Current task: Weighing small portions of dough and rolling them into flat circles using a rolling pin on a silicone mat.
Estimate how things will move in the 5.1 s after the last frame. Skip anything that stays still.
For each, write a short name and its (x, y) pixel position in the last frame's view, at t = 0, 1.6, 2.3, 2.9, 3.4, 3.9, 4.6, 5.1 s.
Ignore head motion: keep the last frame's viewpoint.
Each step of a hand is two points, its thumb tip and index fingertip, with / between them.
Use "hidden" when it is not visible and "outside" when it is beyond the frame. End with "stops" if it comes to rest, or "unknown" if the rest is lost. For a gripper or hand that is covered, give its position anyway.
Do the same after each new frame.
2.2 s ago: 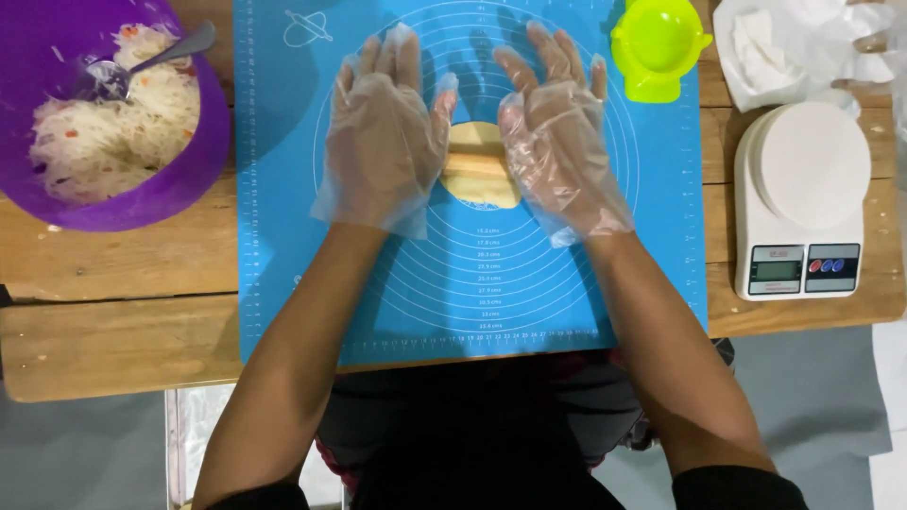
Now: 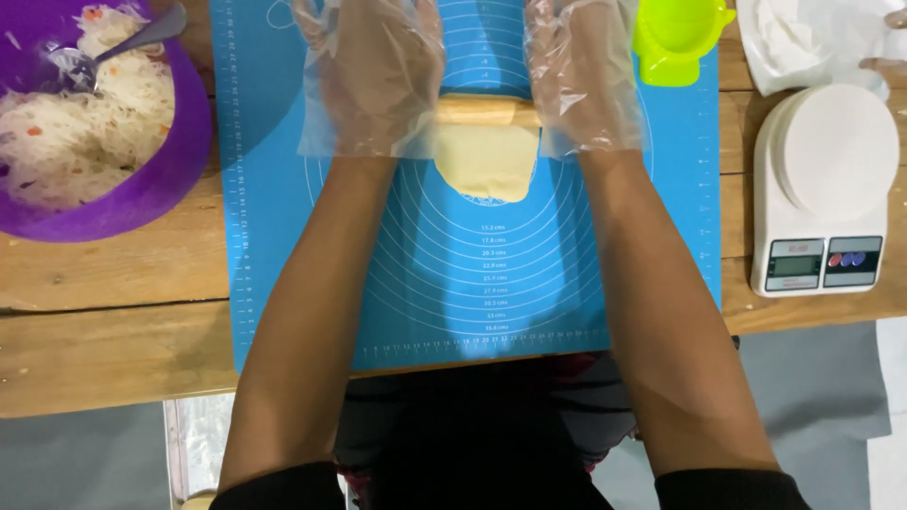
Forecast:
wooden rolling pin: (485, 111) (482, 107) (482, 93) (481, 87) (480, 80) (482, 86) (480, 109) (470, 141)
left hand: (336, 25)/outside (444, 23)/outside (334, 8)/outside outside/(338, 29) outside outside (412, 35)/outside (389, 96)/(341, 27)
right hand: (554, 59)/(542, 44) outside outside/(548, 8) outside outside outside (516, 29)/outside (506, 94)/(545, 32)

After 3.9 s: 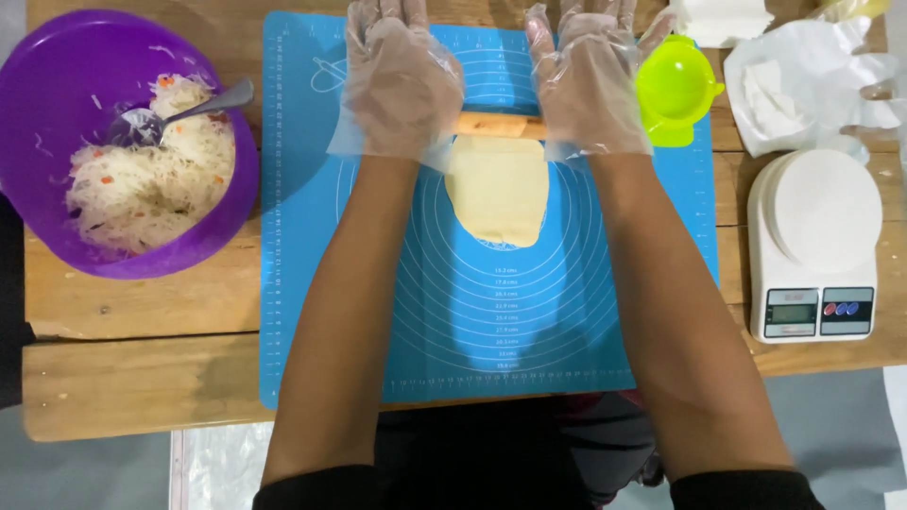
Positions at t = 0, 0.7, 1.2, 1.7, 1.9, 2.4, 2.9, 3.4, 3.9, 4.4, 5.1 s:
wooden rolling pin: (499, 125) (497, 145) (488, 173) (507, 167) (506, 177) (501, 193) (491, 209) (487, 220) (494, 220) (489, 227) (484, 242)
left hand: (433, 35)/outside (439, 79)/(399, 24) (416, 131)/(379, 72) (457, 69)/(400, 41) (461, 90)/(409, 30) (459, 114)/(406, 58) (448, 136)/(407, 75) (436, 155)/(401, 89) (443, 118)/(390, 62) (440, 140)/(398, 81) (433, 169)/(396, 102)
right hand: (536, 19)/outside (533, 78)/(569, 25) (522, 132)/(558, 80) (563, 66)/(591, 18) (556, 86)/(582, 40) (550, 122)/(577, 76) (533, 167)/(565, 113) (530, 187)/(563, 126) (550, 143)/(586, 101) (540, 159)/(578, 108) (519, 188)/(564, 130)

